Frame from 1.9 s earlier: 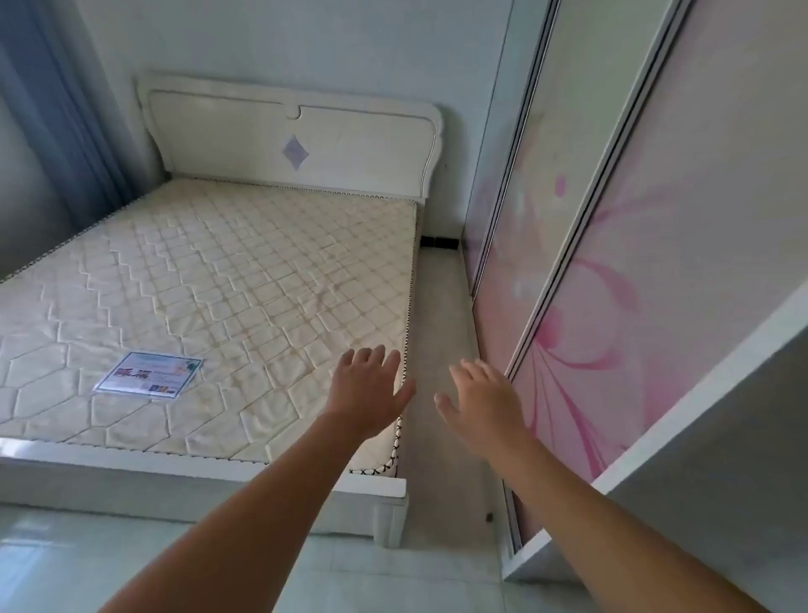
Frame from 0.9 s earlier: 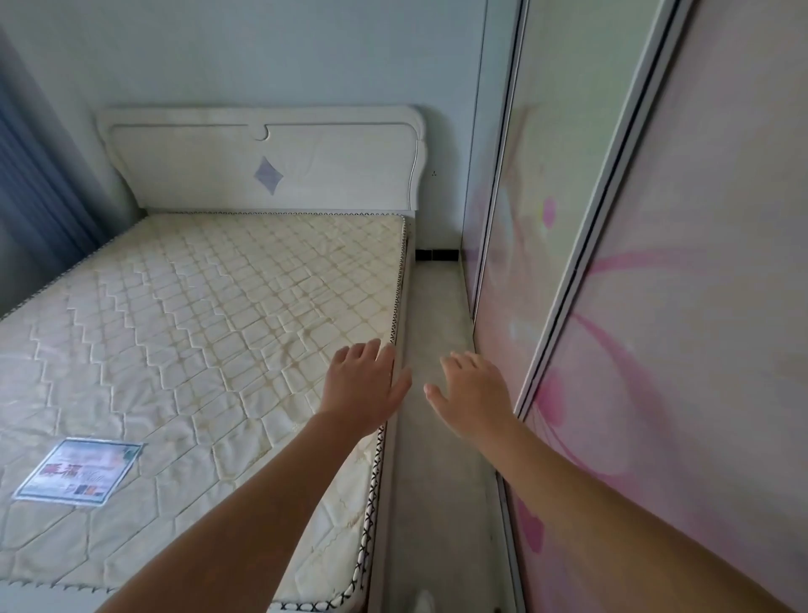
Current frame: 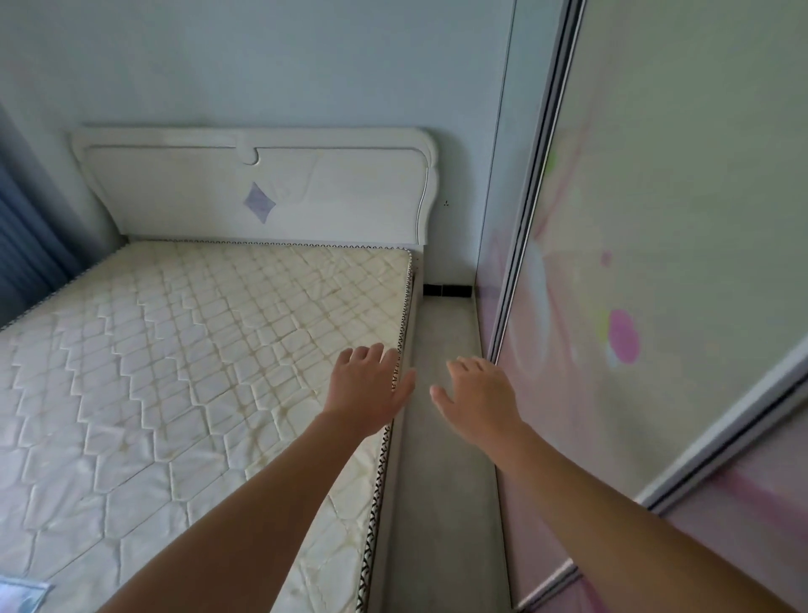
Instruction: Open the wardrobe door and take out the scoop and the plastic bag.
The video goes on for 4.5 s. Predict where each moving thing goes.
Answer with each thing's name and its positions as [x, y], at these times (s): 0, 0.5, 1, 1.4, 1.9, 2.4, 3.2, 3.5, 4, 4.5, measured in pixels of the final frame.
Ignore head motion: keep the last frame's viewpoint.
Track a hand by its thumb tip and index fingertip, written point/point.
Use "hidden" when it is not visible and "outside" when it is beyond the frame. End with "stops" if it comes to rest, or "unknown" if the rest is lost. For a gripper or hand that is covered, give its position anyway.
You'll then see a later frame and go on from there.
left hand: [409, 370]/[388, 362] [400, 300]/[383, 300] [407, 253]/[395, 258] [429, 225]/[417, 232] [435, 198]/[423, 205] [363, 180]/[351, 189] [316, 254]/[309, 278] [387, 273]/[395, 304] [481, 229]/[497, 250] [507, 196]/[521, 210]
right hand: [435, 386]/[453, 369] [426, 311]/[438, 304] [423, 257]/[436, 255] [442, 234]/[453, 235] [450, 204]/[458, 206] [377, 186]/[382, 187] [315, 254]/[293, 259] [379, 271]/[356, 285] [470, 254]/[461, 271] [505, 229]/[502, 245]

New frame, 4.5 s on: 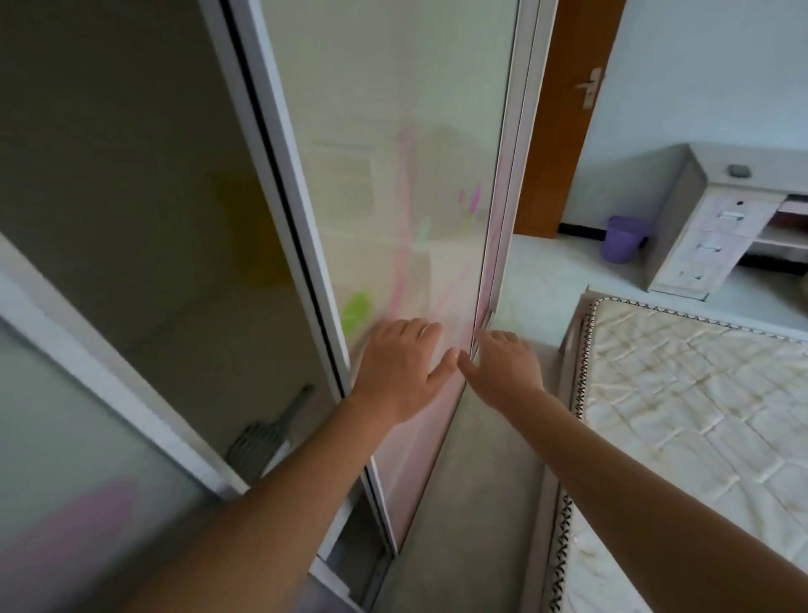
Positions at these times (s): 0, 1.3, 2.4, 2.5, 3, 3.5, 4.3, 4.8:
green and pink sliding wardrobe door: [398, 209] [415, 219] [451, 200] [451, 196] [469, 181] [488, 164] [493, 171] [506, 171]
left hand: [450, 347]/[433, 335] [353, 355]/[346, 351] [377, 361]/[366, 340] [383, 352]/[373, 331] [403, 320]/[396, 306] [398, 325]/[396, 314] [401, 321]/[396, 311] [414, 315]/[392, 297]
right hand: [460, 350]/[477, 335] [359, 382]/[384, 354] [407, 317]/[415, 312] [411, 312]/[419, 307] [434, 279]/[441, 268] [466, 231]/[465, 233] [463, 227]/[474, 222] [445, 272]/[450, 261]

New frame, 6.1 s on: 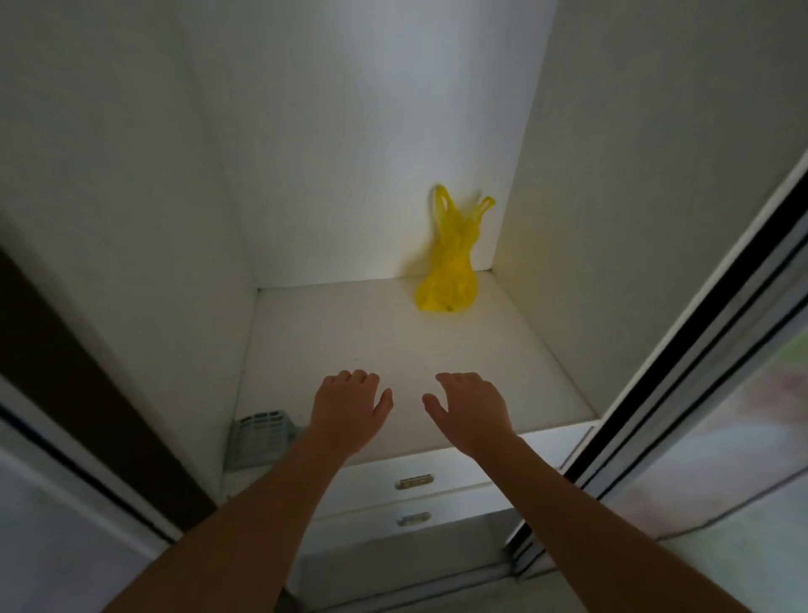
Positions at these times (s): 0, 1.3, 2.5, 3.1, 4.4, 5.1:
gray-blue litter scoop: [271, 439] [271, 439] [272, 432] [289, 419] [294, 411] [343, 329]
left hand: [386, 390]/[368, 394] [314, 446]/[295, 443] [346, 417]/[323, 422] [312, 446]/[297, 441] [303, 429]/[303, 442] [343, 345]/[337, 355]
right hand: [427, 391]/[439, 373] [351, 430]/[356, 406] [363, 411]/[352, 379] [366, 411]/[353, 380] [368, 410]/[355, 381] [393, 349]/[396, 319]

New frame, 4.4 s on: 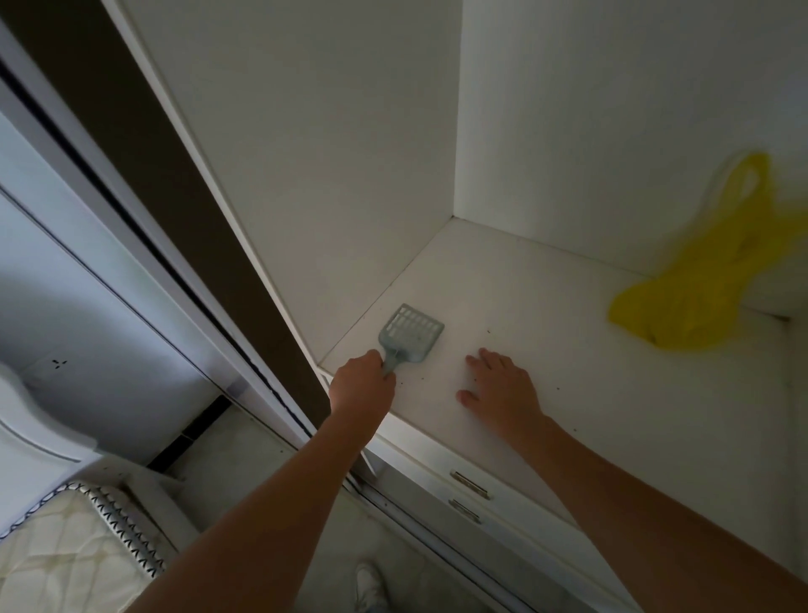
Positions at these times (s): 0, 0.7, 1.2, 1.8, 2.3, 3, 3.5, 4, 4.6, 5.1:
gray-blue litter scoop: [405, 343] [495, 287] [553, 277] [546, 271] [537, 267] [525, 295] [541, 303] [619, 390] outside outside
yellow plastic bag: [701, 276] [701, 276] [701, 276] [682, 276] [641, 299] [624, 341] [614, 380] [713, 534] outside hidden
left hand: [388, 364]/[381, 374] [475, 310]/[464, 316] [531, 300]/[519, 306] [526, 297]/[517, 300] [522, 293]/[511, 298] [499, 322]/[484, 331] [511, 329]/[488, 332] [570, 405]/[542, 403] outside outside
right hand: [461, 388]/[470, 352] [528, 345]/[557, 314] [670, 298]/[750, 310] [652, 273]/[726, 292] [631, 301]/[651, 311] [614, 344]/[634, 345] [612, 384]/[638, 390] [701, 533]/[744, 547] outside unknown

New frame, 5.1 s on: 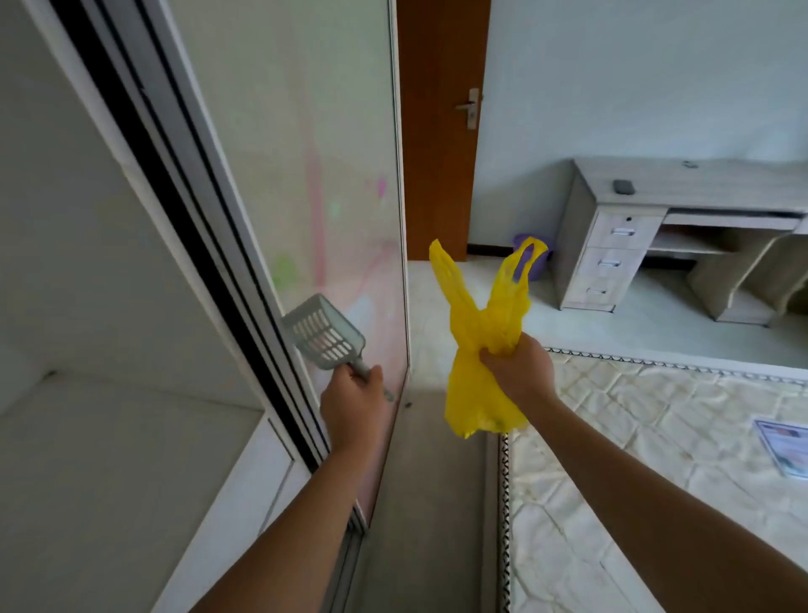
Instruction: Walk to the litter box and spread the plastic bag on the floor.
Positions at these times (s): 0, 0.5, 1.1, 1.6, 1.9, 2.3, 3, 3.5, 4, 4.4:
gray-blue litter scoop: [333, 341] [417, 293] [434, 284] [460, 226] [464, 196] [474, 175] [520, 147] [570, 138] [636, 137] [707, 135]
yellow plastic bag: [484, 345] [502, 331] [501, 317] [512, 237] [504, 206] [502, 183] [549, 155] [590, 146] [646, 153] [718, 150]
left hand: [376, 368]/[370, 383] [421, 334]/[413, 351] [429, 313]/[423, 323] [457, 248]/[453, 255] [463, 214]/[458, 221] [472, 188]/[467, 195] [515, 159]/[510, 163] [560, 148]/[554, 151] [624, 145]/[616, 150] [691, 144]/[683, 147]
right hand: [481, 353]/[495, 349] [500, 339]/[513, 339] [502, 327]/[514, 326] [511, 248]/[521, 247] [504, 217]/[512, 216] [502, 188]/[510, 193] [549, 160]/[555, 165] [589, 152]/[595, 155] [645, 157]/[651, 161] [717, 154]/[721, 159]

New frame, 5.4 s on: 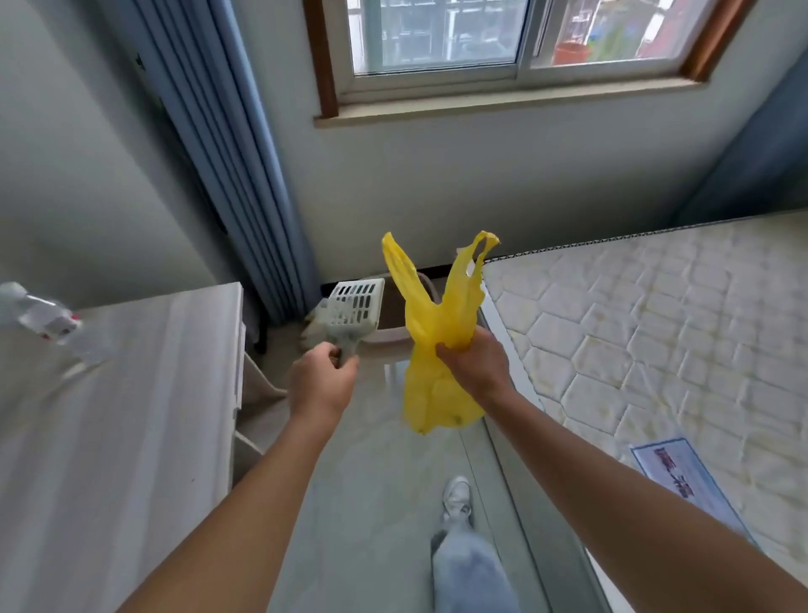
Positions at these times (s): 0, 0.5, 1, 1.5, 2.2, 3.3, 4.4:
gray-blue litter scoop: [352, 317] [359, 254] [349, 234] [354, 270] [379, 296] [385, 302] [395, 319]
yellow plastic bag: [441, 337] [427, 264] [406, 244] [404, 280] [418, 310] [419, 305] [419, 320]
left hand: [358, 355]/[346, 367] [363, 279]/[358, 287] [349, 254]/[344, 260] [354, 287]/[350, 293] [379, 311]/[375, 313] [385, 313]/[380, 316] [392, 323]/[387, 324]
right hand: [438, 341]/[444, 339] [426, 265]/[430, 266] [404, 244]/[408, 246] [402, 286]/[404, 284] [414, 314]/[416, 313] [417, 308]/[420, 307] [418, 322]/[422, 321]

